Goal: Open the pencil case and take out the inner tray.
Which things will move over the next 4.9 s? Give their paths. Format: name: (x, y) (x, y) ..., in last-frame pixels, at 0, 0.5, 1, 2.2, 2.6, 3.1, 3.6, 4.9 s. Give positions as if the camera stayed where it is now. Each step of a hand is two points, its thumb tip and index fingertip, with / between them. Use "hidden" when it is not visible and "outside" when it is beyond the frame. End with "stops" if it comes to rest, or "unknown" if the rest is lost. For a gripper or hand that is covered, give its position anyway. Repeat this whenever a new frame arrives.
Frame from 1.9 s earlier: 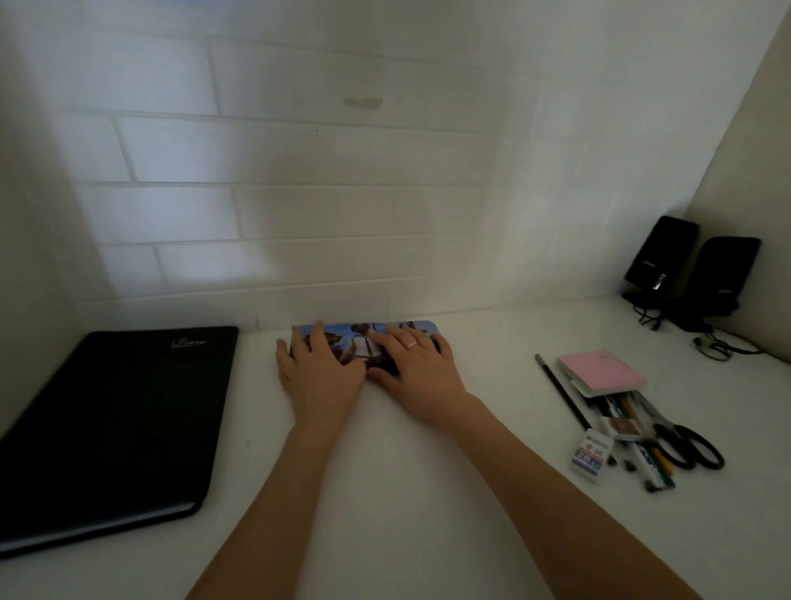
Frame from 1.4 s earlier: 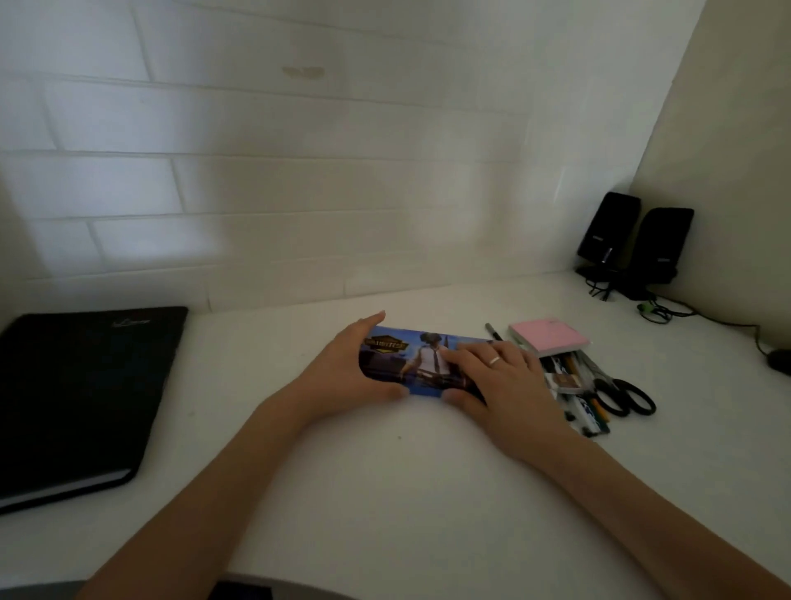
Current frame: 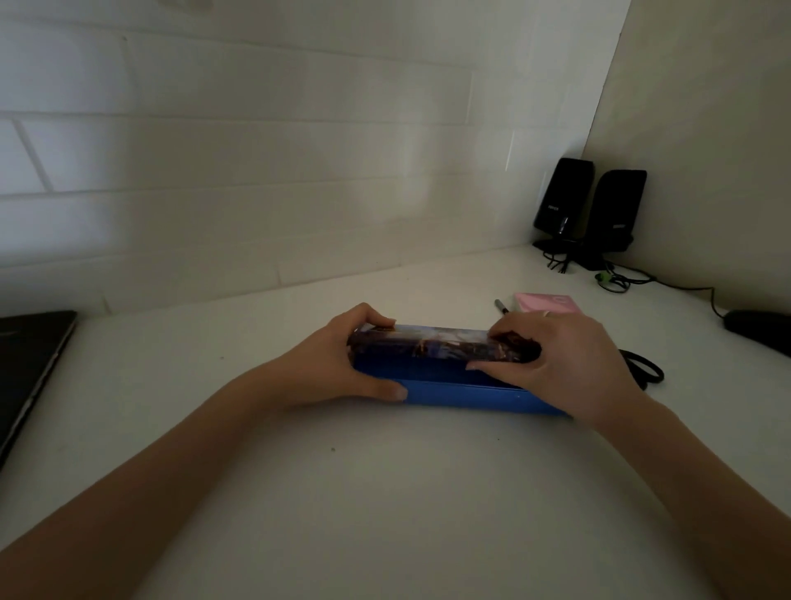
blue pencil case: (455, 375) (443, 372) (426, 369) (411, 349) (417, 348) (422, 345) (411, 331) (421, 320)
blue inner tray: (445, 372) (445, 372) (426, 384) (417, 364) (427, 359) (432, 357) (437, 365) (450, 406)
left hand: (408, 395)/(399, 332) (363, 301)/(368, 316) (345, 329)/(338, 301) (327, 314)/(326, 277) (368, 349)/(367, 313) (381, 405)/(376, 326) (361, 382)/(363, 312) (449, 440)/(475, 392)
right hand: (474, 363)/(489, 339) (508, 324)/(505, 274) (419, 426)/(397, 378) (410, 385)/(392, 381) (419, 372)/(409, 370) (423, 374)/(415, 366) (419, 393)/(391, 369) (557, 352)/(575, 350)

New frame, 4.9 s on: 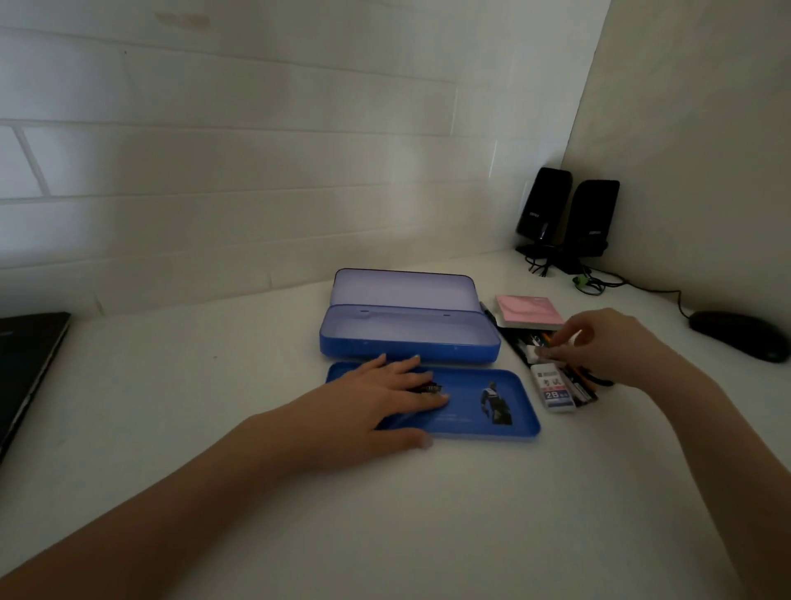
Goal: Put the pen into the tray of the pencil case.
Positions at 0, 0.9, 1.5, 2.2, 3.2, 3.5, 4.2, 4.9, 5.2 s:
blue inner tray: (433, 400) (458, 437) (446, 415) stops
small brown-sleeved eraser: (539, 353) (501, 347) stops
white 2B eraser: (552, 386) (559, 397) (495, 365) stops
clear gel pen with black cap: hidden hidden hidden hidden (546, 316) (485, 341) (414, 386) (420, 386) (422, 387)
clear gel pen with black grip: hidden hidden hidden hidden (536, 361) (536, 361) (536, 361) (533, 360) (520, 334)
left hand: (432, 430)/(457, 387) (454, 479)/(475, 389) (456, 455)/(462, 396) (454, 450)/(455, 396) (452, 450)/(455, 396) (449, 386)/(433, 316) (384, 387)/(378, 380) (379, 382)/(400, 373) (384, 386)/(399, 376)
right hand: (534, 350)/(551, 348) (518, 384)/(531, 373) (520, 345)/(534, 339) (534, 364)/(544, 345) (541, 330)/(548, 314) (486, 337)/(486, 342) (411, 392)/(416, 387) (528, 349)/(532, 360) (500, 325)/(495, 323)

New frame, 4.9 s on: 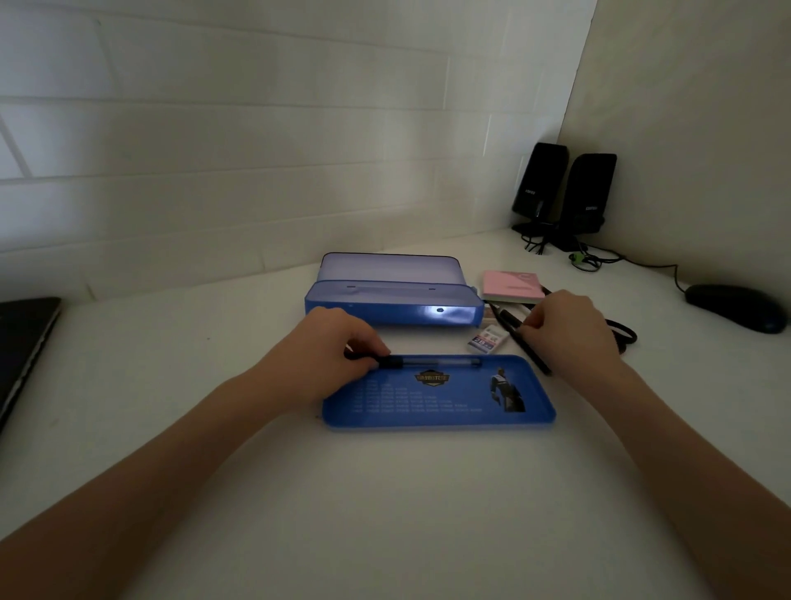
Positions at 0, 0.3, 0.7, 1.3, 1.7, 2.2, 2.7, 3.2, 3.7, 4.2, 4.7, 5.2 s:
clear gel pen with black grip: (528, 334) (513, 306) (438, 373) (407, 369) (405, 370) (405, 371) (410, 370) (418, 369) stops
clear gel pen with black cap: hidden hidden hidden hidden (569, 316) (570, 310) (554, 282) (446, 303) (437, 328) (422, 382) (426, 373) (420, 373)
left hand: (373, 359)/(394, 350) (378, 363)/(393, 352) (389, 339)/(390, 320) (386, 371)/(399, 350) (383, 370)/(402, 357) (378, 371)/(404, 359) (386, 371)/(406, 357) (390, 313)/(384, 269) (388, 313)/(390, 312) (373, 383)/(360, 382) (379, 369)/(381, 349) (380, 374)/(381, 347)
right hand: (523, 325)/(527, 336) (493, 300)/(488, 298) (426, 376)/(419, 366) (532, 289)/(532, 280) (563, 313)/(562, 314) (571, 313)/(571, 301) (560, 287)/(557, 277) (462, 303)/(441, 301) (425, 332)/(420, 318) (426, 377)/(437, 373) (432, 370)/(446, 369) (417, 371)/(435, 367)

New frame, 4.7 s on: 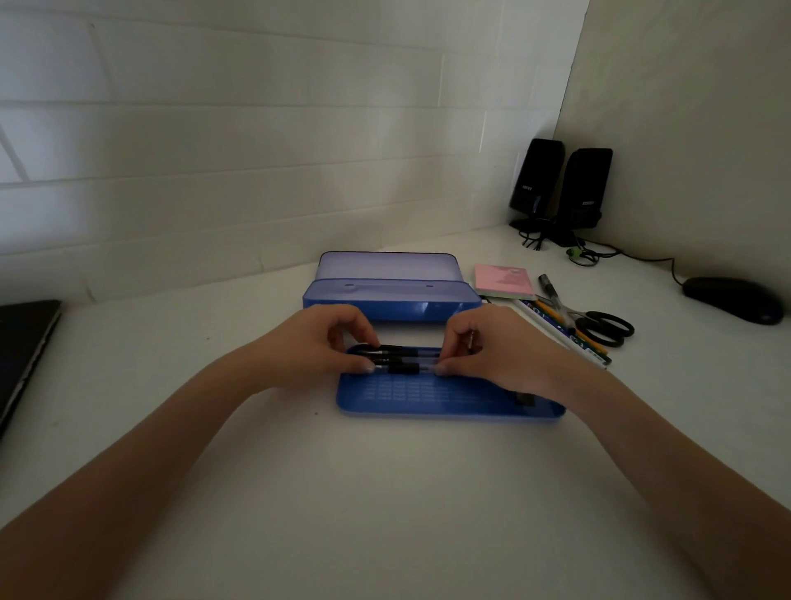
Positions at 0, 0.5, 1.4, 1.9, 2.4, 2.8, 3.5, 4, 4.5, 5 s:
clear gel pen with black cap: (562, 309) (562, 309) (575, 289) (490, 250) (412, 305) (423, 322) (420, 378) stops
left hand: (377, 366)/(379, 346) (378, 371)/(379, 344) (403, 380)/(413, 341) (407, 356)/(416, 313) (365, 299)/(381, 293) (379, 319)/(386, 322) (386, 374)/(397, 366) (379, 376)/(393, 365) stops
right hand: (430, 366)/(444, 364) (415, 367)/(433, 363) (585, 289)/(583, 286) (545, 248)/(512, 250) (468, 275)/(436, 289) (446, 324)/(438, 315) (432, 380)/(442, 378) (470, 315)/(478, 314) (547, 329)/(565, 329) (546, 334)/(565, 338)

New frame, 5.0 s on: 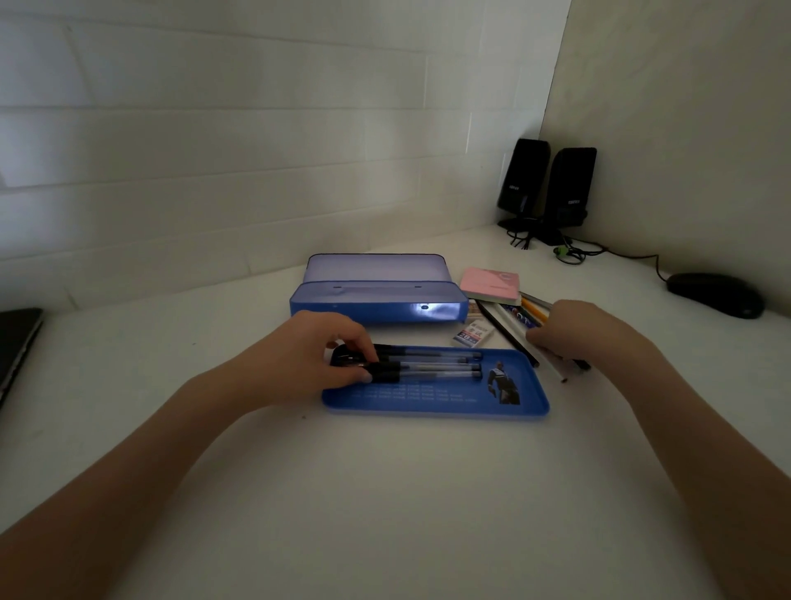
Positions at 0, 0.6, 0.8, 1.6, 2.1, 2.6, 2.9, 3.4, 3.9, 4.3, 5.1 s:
green pencil: (549, 329) (518, 280) (464, 286) (421, 380) (419, 382) (419, 383) (419, 383) (420, 382) (414, 374) stops
blue patterned pencil: (538, 328) (538, 328) (538, 328) (538, 328) (537, 323) (537, 321) (536, 321) (494, 281) (415, 380) (410, 385) (421, 384)
pink sticky note pad: (491, 285) (451, 263) (460, 272) stops
left hand: (370, 375)/(380, 361) (372, 375)/(380, 360) (372, 375)/(379, 355) (382, 385)/(391, 350) (374, 382)/(399, 346) (372, 381)/(395, 346) (373, 381)/(395, 346) (371, 381)/(389, 335) (360, 341)/(355, 327) (367, 388)/(371, 358) (369, 383)/(385, 341)
right hand: (533, 332)/(551, 336) (511, 269)/(517, 293) (462, 283)/(466, 308) (423, 395)/(444, 382) (482, 290)/(499, 296) (531, 314)/(546, 314) (533, 317)/(546, 321) (486, 279)/(495, 283) (425, 374)/(428, 373) (408, 386)/(420, 380) (512, 331)/(540, 326)

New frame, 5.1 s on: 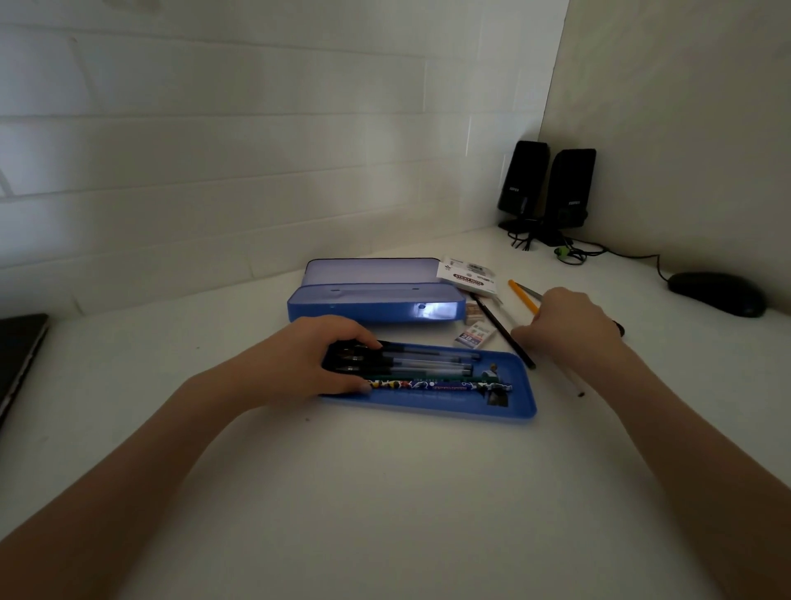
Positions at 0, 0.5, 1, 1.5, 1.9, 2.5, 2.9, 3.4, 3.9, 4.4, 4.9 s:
blue inner tray: (426, 380) (428, 380) (433, 381) (432, 375) (439, 369) (425, 367) (424, 368) (416, 365) (418, 365) (431, 371) (433, 369)
blue patterned pencil: (424, 385) (424, 384) (434, 388) (450, 379) (453, 377) (427, 379) (410, 371) stops
white pencil: (529, 336) (463, 314) (448, 322) (452, 311) (459, 303) (445, 313) (429, 344) (405, 380) (419, 379) stops
black pencil with silver end: (501, 328) (501, 328) (501, 328) (501, 328) (501, 328) (501, 328) (501, 328) (501, 328) (503, 327) (512, 320) (477, 281)
left hand: (372, 385)/(387, 343) (375, 383)/(388, 344) (417, 432)/(442, 365) (446, 398)/(469, 357) (453, 396)/(472, 353) (392, 385)/(410, 337) (337, 334)/(369, 331) (375, 385)/(398, 340) (379, 405)/(403, 334) (385, 412)/(403, 342) (387, 411)/(401, 335)
right hand: (514, 332)/(541, 327) (455, 314)/(457, 316) (443, 321)/(440, 322) (450, 310)/(446, 312) (460, 303)/(456, 304) (449, 312)/(444, 314) (432, 347)/(432, 345) (397, 384)/(409, 382) (498, 313)/(506, 316) (511, 324)/(516, 319) (485, 276)/(478, 263)

